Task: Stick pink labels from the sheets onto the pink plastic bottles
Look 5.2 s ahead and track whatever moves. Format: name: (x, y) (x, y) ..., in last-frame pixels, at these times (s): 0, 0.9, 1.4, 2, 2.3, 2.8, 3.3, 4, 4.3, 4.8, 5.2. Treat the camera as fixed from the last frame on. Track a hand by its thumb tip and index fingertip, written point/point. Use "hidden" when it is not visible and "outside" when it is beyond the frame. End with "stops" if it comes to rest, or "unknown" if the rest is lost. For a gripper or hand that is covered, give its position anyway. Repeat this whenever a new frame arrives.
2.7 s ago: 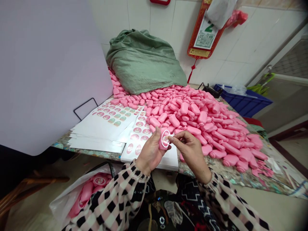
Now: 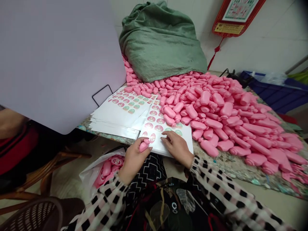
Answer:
pink plastic bottle: (143, 146) (144, 144) (145, 144) (145, 143) (132, 144) (176, 134) (182, 134) (181, 136) (181, 137) (189, 146) (185, 149)
pink oval label: (153, 138) (153, 138) (152, 138) (152, 135) (167, 130) (184, 134) (185, 134) (183, 137) (183, 135) (191, 147) (187, 150)
left hand: (152, 147)/(149, 141) (150, 146)/(146, 134) (150, 146)/(149, 135) (151, 146)/(148, 134) (140, 141)/(143, 135) (175, 117)/(185, 121) (178, 115)/(189, 120) (189, 128)/(191, 124) (187, 143)/(190, 125) (195, 162)/(197, 131) (195, 152)/(190, 139)
right hand: (164, 138)/(162, 136) (160, 138)/(158, 140) (156, 137)/(159, 140) (156, 135)/(158, 138) (172, 130)/(174, 133) (192, 133)/(194, 136) (193, 133)/(193, 137) (190, 134)/(190, 137) (191, 135)/(192, 136) (191, 132)/(189, 131) (188, 136)/(186, 134)

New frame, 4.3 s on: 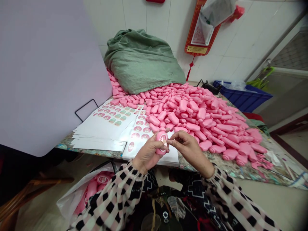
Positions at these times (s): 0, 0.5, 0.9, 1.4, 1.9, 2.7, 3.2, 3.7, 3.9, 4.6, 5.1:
pink plastic bottle: (161, 143) (168, 150) (167, 154) (103, 190) hidden hidden hidden hidden hidden hidden hidden
pink plastic bottle: hidden hidden (195, 151) (188, 151) (183, 150) (124, 163) (130, 165) (131, 166) (131, 166) (127, 169) (145, 150)
pink oval label: (163, 141) (170, 151) (169, 154) (103, 189) hidden hidden hidden hidden hidden hidden hidden
pink oval label: (131, 146) (131, 146) (131, 146) (131, 146) (131, 146) (131, 146) (131, 146) (131, 146) (131, 146) (138, 143) (156, 142)
left hand: (167, 147)/(168, 131) (173, 164)/(175, 136) (175, 155)/(172, 144) (115, 189)/(105, 179) (146, 171)/(148, 165) (131, 163)/(132, 151) (134, 167)/(136, 152) (134, 167)/(136, 152) (134, 167)/(136, 152) (132, 170)/(133, 155) (145, 136)/(151, 140)
right hand: (170, 140)/(172, 141) (169, 137)/(168, 136) (167, 141)/(167, 139) (191, 156)/(191, 148) (183, 153)/(183, 149) (138, 144)/(138, 144) (137, 143)/(138, 145) (136, 145)/(137, 147) (134, 145)/(137, 147) (142, 141)/(147, 143) (162, 140)/(167, 142)

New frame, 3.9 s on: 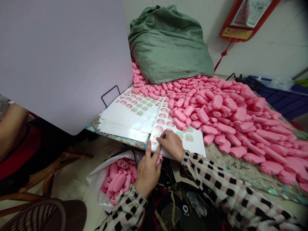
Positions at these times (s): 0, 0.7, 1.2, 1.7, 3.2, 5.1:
pink plastic bottle: (159, 160) (156, 162) (186, 148) (223, 144) (228, 160) hidden
pink oval label: (155, 139) (166, 137) (196, 141) (220, 143) (221, 156) hidden
partly used label sheet: (171, 128) (171, 128) (171, 128) (171, 128) (171, 128) (176, 132)
left hand: (158, 160)/(161, 145) (158, 163)/(158, 148) (178, 132)/(183, 136) (212, 124)/(223, 131) (236, 171)/(233, 166) (151, 154)/(148, 145)
right hand: (159, 138)/(161, 140) (170, 136)/(174, 138) (205, 140)/(207, 143) (229, 144)/(231, 146) (219, 151)/(224, 138) (191, 160)/(184, 149)

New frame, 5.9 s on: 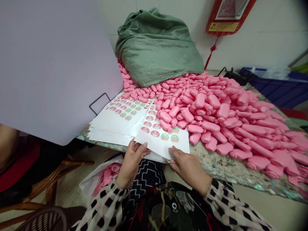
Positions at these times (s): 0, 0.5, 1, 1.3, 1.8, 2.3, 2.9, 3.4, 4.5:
pink plastic bottle: hidden hidden hidden hidden (176, 118) (174, 120) (167, 153) (174, 147) (176, 150)
partly used label sheet: (163, 131) (157, 133) (148, 142) stops
left hand: (147, 143)/(144, 138) (157, 154)/(156, 154) (145, 163)/(142, 160) (146, 164)/(144, 166) (145, 165)/(143, 170) (147, 166)/(153, 169) (174, 148)/(174, 144) (177, 150)/(176, 148) (179, 154)/(178, 145)
right hand: (171, 161)/(169, 150) (185, 152)/(181, 144) (181, 140)/(176, 130) (179, 131)/(177, 122) (178, 122)/(178, 119) (177, 127)/(175, 121) (188, 151)/(182, 139) (182, 134)/(182, 136) (180, 137)/(179, 138)

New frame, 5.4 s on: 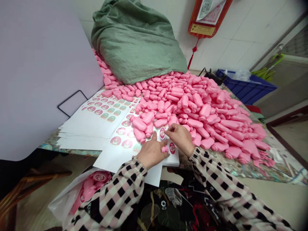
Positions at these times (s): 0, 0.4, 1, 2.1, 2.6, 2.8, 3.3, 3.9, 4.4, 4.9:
pink plastic bottle: (165, 150) (159, 147) (163, 142) (164, 143) (161, 143) (164, 143) (141, 180) hidden hidden hidden
pink oval label: (163, 133) (172, 128) (165, 142) (165, 143) (160, 142) (164, 143) (141, 182) hidden hidden hidden
left hand: (169, 153)/(168, 142) (160, 132)/(167, 138) (159, 125)/(172, 129) (164, 127)/(173, 130) (162, 129)/(165, 136) (158, 128)/(169, 140) (147, 171)/(147, 167) (108, 177)/(112, 178) (128, 159)/(128, 157) (110, 137)/(117, 138)
right hand: (166, 131)/(169, 134) (177, 129)/(179, 131) (172, 141)/(175, 143) (171, 141)/(172, 143) (177, 137)/(178, 137) (171, 139)/(175, 130) (154, 156)/(154, 154) (133, 134)/(130, 125) (140, 126)/(140, 122) (130, 113)/(131, 111)

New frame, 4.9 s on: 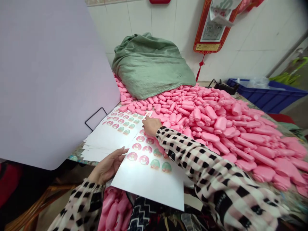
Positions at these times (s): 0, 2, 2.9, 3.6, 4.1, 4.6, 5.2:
pink plastic bottle: hidden (133, 123) (133, 123) (135, 120) (151, 150) (192, 175) (193, 187)
partly used label sheet: (150, 158) (120, 136) stops
left hand: (127, 150)/(133, 152) (109, 126)/(106, 125) (120, 155)/(125, 142) (139, 122)/(133, 117) (149, 145)/(149, 141) (191, 179)/(190, 171) (188, 194)/(194, 176)
right hand: (144, 126)/(145, 125) (148, 128)/(150, 126) (160, 141)/(156, 136) (200, 200)/(187, 187) (204, 169)/(200, 166) (198, 159)/(195, 159) (197, 161)/(195, 162)

